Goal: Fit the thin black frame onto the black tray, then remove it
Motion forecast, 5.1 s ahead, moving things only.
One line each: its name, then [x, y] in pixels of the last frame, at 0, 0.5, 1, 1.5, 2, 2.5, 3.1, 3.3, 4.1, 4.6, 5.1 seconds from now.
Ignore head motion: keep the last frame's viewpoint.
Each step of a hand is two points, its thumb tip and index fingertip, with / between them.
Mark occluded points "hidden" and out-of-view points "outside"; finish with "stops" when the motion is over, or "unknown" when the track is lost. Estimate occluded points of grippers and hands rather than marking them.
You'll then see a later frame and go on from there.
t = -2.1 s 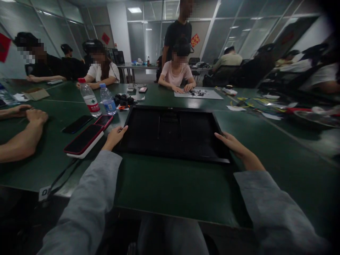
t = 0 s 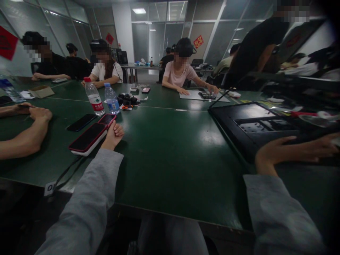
thin black frame: [276, 117] [225, 105] [181, 116] [165, 125] [166, 129] [168, 128] [168, 127] [168, 126] [168, 100] [169, 96] [173, 110]
black tray: [266, 129] [266, 129] [266, 129] [266, 129] [266, 129] [266, 129] [266, 129] [266, 129] hidden hidden [167, 128]
left hand: [116, 117]/[114, 130] [119, 120]/[119, 120] [127, 118]/[127, 125] [124, 127]/[125, 129] [124, 129]/[123, 130] [126, 129]/[126, 130] [143, 145]/[140, 141] [142, 140]/[137, 138] [138, 128]/[133, 128] [136, 126]/[130, 126] [138, 132]/[133, 129]
right hand: [288, 142]/[336, 136] [245, 128]/[270, 116] [227, 126]/[243, 116] [208, 136]/[207, 131] [206, 136]/[206, 133] [205, 136]/[206, 130] [204, 135]/[206, 130] [214, 133]/[218, 125] unknown

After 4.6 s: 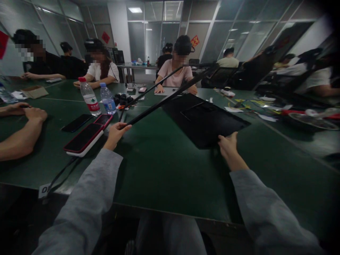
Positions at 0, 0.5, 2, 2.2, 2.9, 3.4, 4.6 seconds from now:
thin black frame: [165, 96] [169, 110] [163, 126] stops
left hand: [132, 126]/[127, 126] [135, 132]/[130, 129] [124, 127]/[121, 125] [124, 126]/[122, 124] [122, 127]/[119, 127] [122, 128]/[118, 127] [122, 125]/[122, 127]

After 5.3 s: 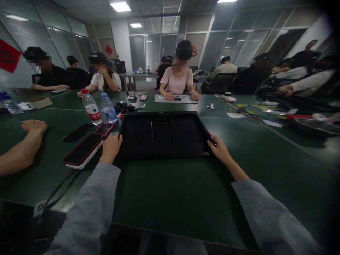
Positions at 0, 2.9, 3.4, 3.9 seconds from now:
thin black frame: [164, 135] hidden hidden [177, 123]
black tray: [164, 136] [271, 139] stops
left hand: [121, 136]/[118, 139] [121, 134]/[124, 140] [121, 132]/[123, 137] [129, 131]/[129, 134]

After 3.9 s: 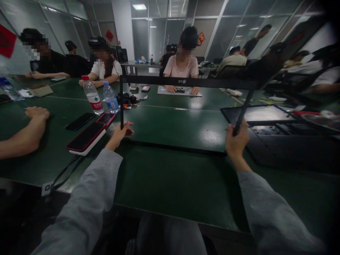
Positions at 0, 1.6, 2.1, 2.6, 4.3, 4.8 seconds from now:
thin black frame: [181, 115] [166, 130] [168, 128] [169, 126] [172, 92] [170, 89]
left hand: [132, 121]/[131, 124] [127, 131]/[125, 133] [129, 131]/[127, 131] [143, 143]/[140, 131] [136, 126]/[133, 125] [136, 125]/[131, 125]
right hand: [228, 126]/[242, 117] [209, 138]/[210, 134] stops

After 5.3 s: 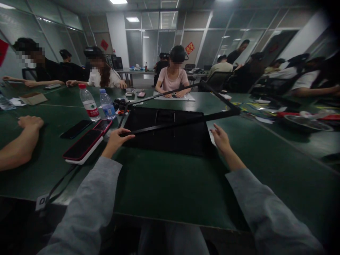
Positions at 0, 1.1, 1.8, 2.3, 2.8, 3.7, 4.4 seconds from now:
thin black frame: [173, 112] [165, 130] [164, 128] [164, 128] [164, 128] [164, 127] [164, 132]
left hand: [135, 136]/[130, 133] [133, 142]/[129, 142] [124, 133]/[122, 131] [124, 132]/[122, 131] [124, 131]/[122, 130] [138, 138]/[131, 126] [123, 131]/[121, 129]

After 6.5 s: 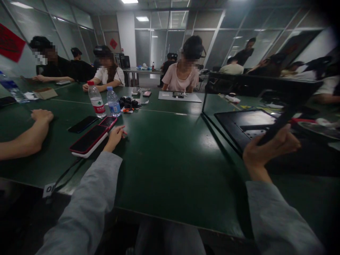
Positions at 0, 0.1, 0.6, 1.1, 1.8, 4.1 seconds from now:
thin black frame: [250, 113] [242, 112] [182, 114] [164, 128] [164, 132] [167, 92]
left hand: [125, 128]/[126, 127] [126, 128]/[125, 126] [133, 127]/[126, 121] unknown
right hand: [258, 138]/[288, 128] [255, 137]/[284, 126] [228, 131]/[243, 121] [205, 140]/[205, 132] [205, 139]/[204, 133] unknown

